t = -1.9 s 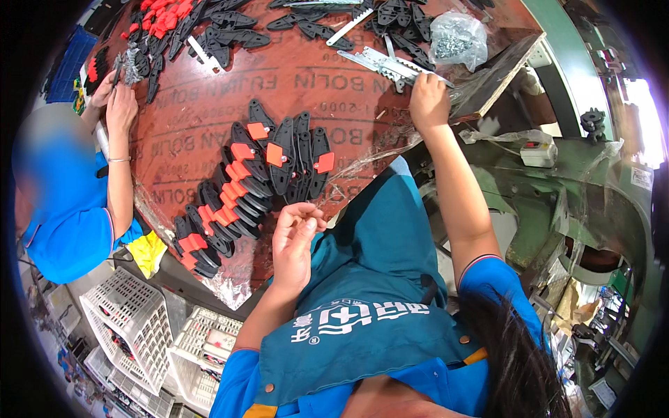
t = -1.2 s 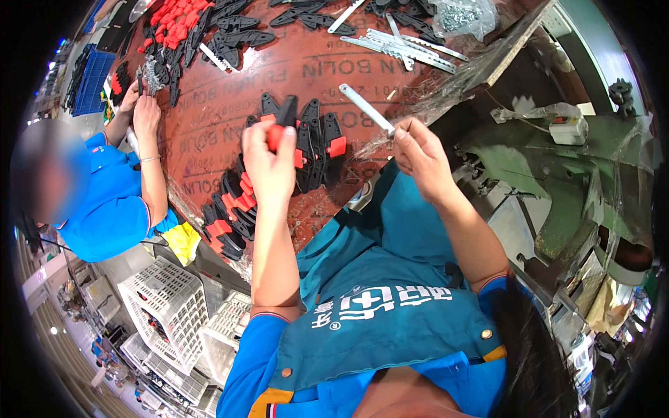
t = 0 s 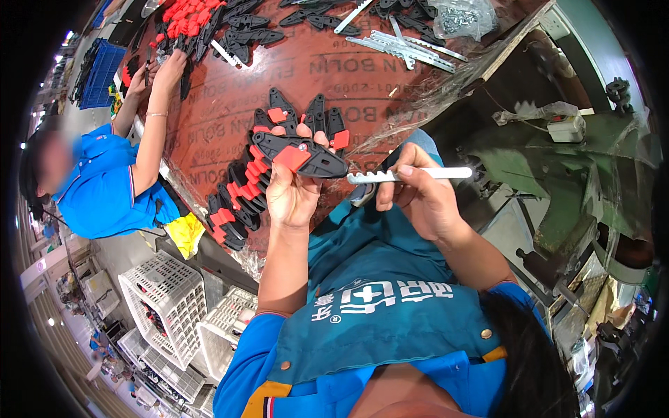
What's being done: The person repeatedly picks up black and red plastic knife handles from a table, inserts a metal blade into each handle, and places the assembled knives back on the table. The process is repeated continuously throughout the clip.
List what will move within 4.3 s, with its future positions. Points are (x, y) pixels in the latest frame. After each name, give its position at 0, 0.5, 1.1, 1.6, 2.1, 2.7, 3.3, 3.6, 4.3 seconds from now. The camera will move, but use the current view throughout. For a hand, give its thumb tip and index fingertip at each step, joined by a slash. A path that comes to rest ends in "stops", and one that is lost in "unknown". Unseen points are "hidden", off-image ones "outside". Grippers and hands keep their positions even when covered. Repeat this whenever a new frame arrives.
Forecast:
black and red knife handle: (300, 156) (307, 160) (324, 165) (319, 172) (369, 99) (355, 103) stops
black and red knife handle: (310, 129) (310, 129) (310, 129) (310, 129) (310, 129) (288, 136) (297, 159) (277, 160) (313, 172)
notched metal blade: (409, 175) (418, 190) (366, 204) (353, 206) (389, 124) stops
notched metal blade: hidden hidden hidden hidden hidden hidden (412, 59) (350, 175) (362, 199)
left hand: (272, 169)/(277, 131) (293, 176)/(289, 134) (313, 177)/(318, 131) (276, 138)/(313, 129) (316, 141)/(289, 125) (296, 132)/(291, 128) (275, 157)/(294, 129) (243, 171)/(260, 135) (298, 185)/(300, 134)
right hand: (406, 164)/(405, 171) (397, 172)/(395, 179) (372, 204)/(373, 230) (366, 204)/(366, 229) (388, 128)/(391, 144) (427, 59)/(430, 59) (414, 72)/(419, 73) (389, 175)/(381, 198) (368, 191)/(364, 211)

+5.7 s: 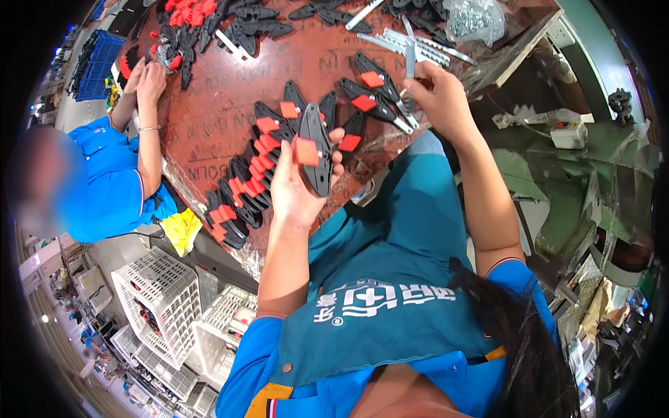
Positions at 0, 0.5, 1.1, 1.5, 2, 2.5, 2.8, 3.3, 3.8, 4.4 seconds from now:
black and red knife handle: (314, 150) (301, 151) (321, 164) (306, 160) (372, 111) (363, 78) stops
black and red knife handle: (350, 137) (350, 137) (350, 137) (350, 137) (350, 137) (351, 134) (343, 135) (310, 154) (295, 149) (307, 153)
notched metal blade: (410, 68) (410, 167) (408, 178) (373, 198) (406, 155) (396, 117) stops
notched metal blade: hidden hidden hidden hidden hidden (412, 41) (407, 28) (413, 22) (385, 158) (376, 178)
left hand: (288, 143)/(316, 124) (276, 158)/(282, 132) (315, 179)/(299, 140) (305, 178)/(306, 136) (285, 145)/(274, 128) (353, 154)/(334, 132) (348, 155)/(331, 131) (296, 160)/(313, 132) (267, 160)/(281, 127) (291, 168)/(294, 131)
right hand: (408, 85)/(409, 76) (431, 162)/(417, 155) (404, 166)/(380, 158) (384, 209)/(380, 229) (406, 158)/(395, 174) (414, 84)/(425, 83) (398, 36)/(418, 38) (408, 36)/(414, 36) (435, 164)/(430, 175) (399, 175)/(391, 191)

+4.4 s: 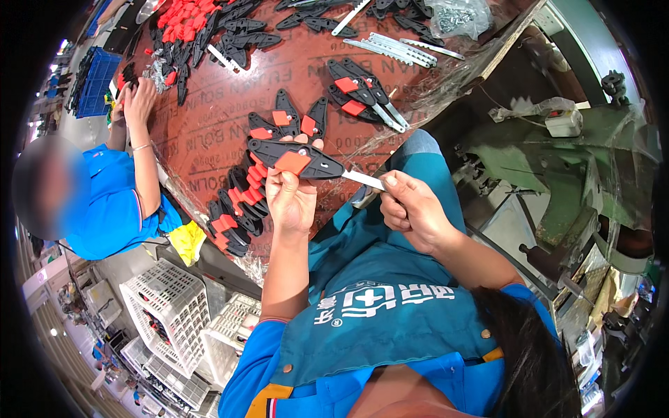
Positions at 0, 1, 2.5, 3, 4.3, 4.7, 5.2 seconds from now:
black and red knife handle: (296, 160) (325, 166) (313, 101) stops
black and red knife handle: (314, 121) (314, 121) (314, 163) (306, 162) (284, 166) (289, 179) (302, 191)
notched metal blade: (365, 180) (368, 186) (353, 116) stops
notched metal blade: hidden hidden (380, 66) (379, 43) (364, 178) (349, 216) (347, 220)
left hand: (284, 175)/(286, 139) (294, 143)/(305, 136) (300, 163)/(316, 144) (298, 167)/(310, 140) (278, 186)/(270, 143) (273, 202)/(282, 152) (263, 155)/(280, 161)
right hand: (390, 175)/(383, 192) (372, 179)/(367, 202) (401, 77)/(403, 66) (389, 66)/(389, 64) (398, 171)/(367, 189) (360, 215)/(372, 242) (353, 225)/(363, 244)

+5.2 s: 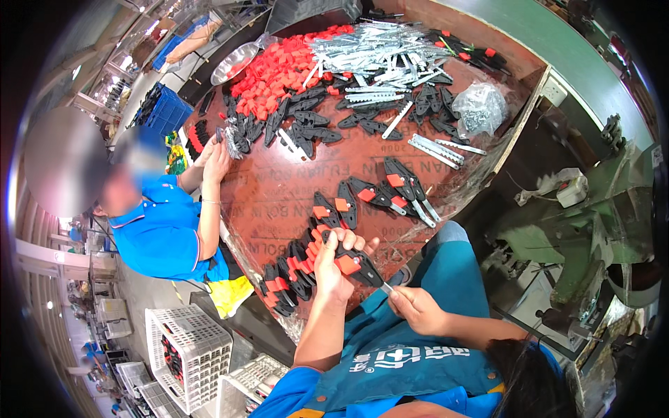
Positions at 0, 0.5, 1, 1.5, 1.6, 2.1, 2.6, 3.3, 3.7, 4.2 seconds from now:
black and red knife handle: (355, 263) (364, 254) (398, 176) (368, 174) stops
black and red knife handle: (346, 204) (346, 204) (346, 204) (345, 187) (334, 192) (339, 225) (331, 226) (365, 242) (359, 251) (403, 180)
notched metal blade: (388, 289) (395, 285) (420, 198) (391, 202) stops
notched metal blade: hidden hidden hidden (428, 146) (427, 146) (411, 181) (391, 260) (402, 272) (396, 273) (417, 197)
left hand: (329, 231)/(341, 238) (345, 221)/(354, 227) (340, 215)/(327, 203) (343, 195)/(335, 185) (340, 196)/(336, 186) (313, 228)/(333, 207) (314, 234)/(322, 208) (350, 251)/(358, 223) (335, 226)/(349, 224) (330, 209)/(305, 202)
right hand: (392, 294)/(398, 311) (401, 286)/(407, 307) (424, 202)/(427, 219) (439, 156)/(443, 151) (439, 157)/(443, 151) (432, 200)/(436, 209) (414, 267)/(420, 277) (400, 262)/(406, 274) (397, 268)/(405, 276) (416, 197)/(419, 215)

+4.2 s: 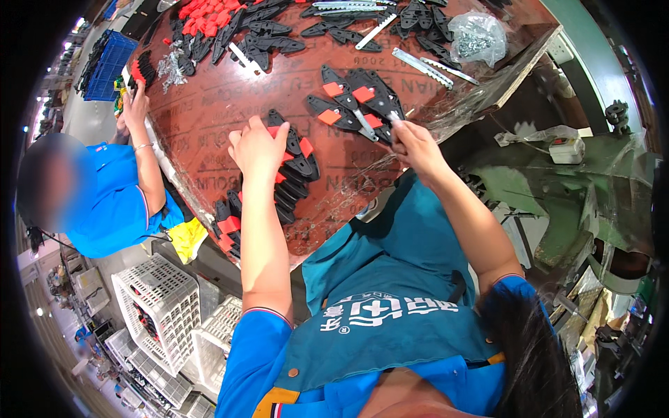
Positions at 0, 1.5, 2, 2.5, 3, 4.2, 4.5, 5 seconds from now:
black and red knife handle: (280, 130) (336, 167) (296, 164) (302, 168) (330, 175) (351, 83) stops
notched metal blade: (423, 68) (432, 84) (401, 162) (371, 207) (379, 200) (367, 127) stops
notched metal blade: (451, 71) (451, 71) (451, 71) (451, 71) (451, 71) (435, 65) (414, 72) (375, 153)
left hand: (287, 132)/(257, 125) (313, 167)/(329, 144) (271, 172)/(285, 144) (277, 175)/(296, 144) (284, 157)/(317, 137) (296, 163)/(258, 146) (288, 155)/(267, 152) (254, 158)/(283, 134)
right hand: (394, 120)/(395, 140) (425, 104)/(438, 105) (410, 184)/(411, 195) (398, 224)/(405, 243) (382, 206)/(387, 222) (454, 73)/(461, 68) (432, 83)/(438, 77) (395, 174)/(401, 168)

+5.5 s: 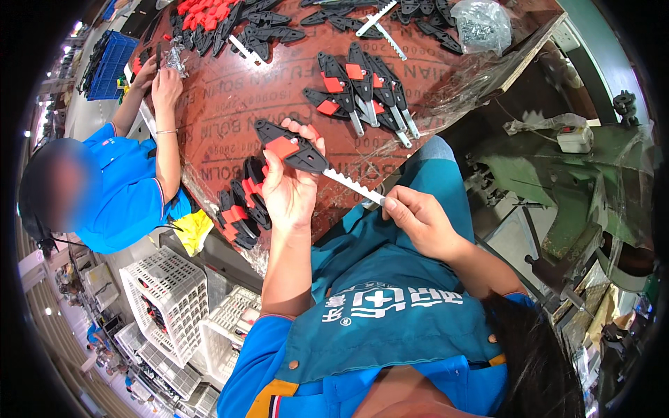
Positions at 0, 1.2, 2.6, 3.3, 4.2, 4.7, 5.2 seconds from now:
black and red knife handle: (292, 147) (377, 73) hidden hidden hidden hidden hidden
black and red knife handle: hidden (301, 130) (303, 154) (288, 153) (334, 158) (389, 66) (409, 71)
notched metal blade: (354, 186) (410, 125) hidden hidden hidden hidden hidden
notched metal blade: (388, 38) (388, 38) (406, 88) (353, 188) (378, 187) (406, 109) (428, 104)
left hand: (261, 153)/(285, 123) (317, 139)/(296, 121) (269, 172)/(289, 136) (255, 168)/(275, 133) (271, 155)/(286, 128) (291, 147)/(267, 140) (260, 146)/(249, 144)
right hand: (385, 202)/(387, 218) (409, 52)/(419, 48) (443, 100)/(443, 92) (388, 201)/(376, 210) (378, 185)/(369, 164) (402, 88)/(411, 87) (364, 23)/(380, 26)

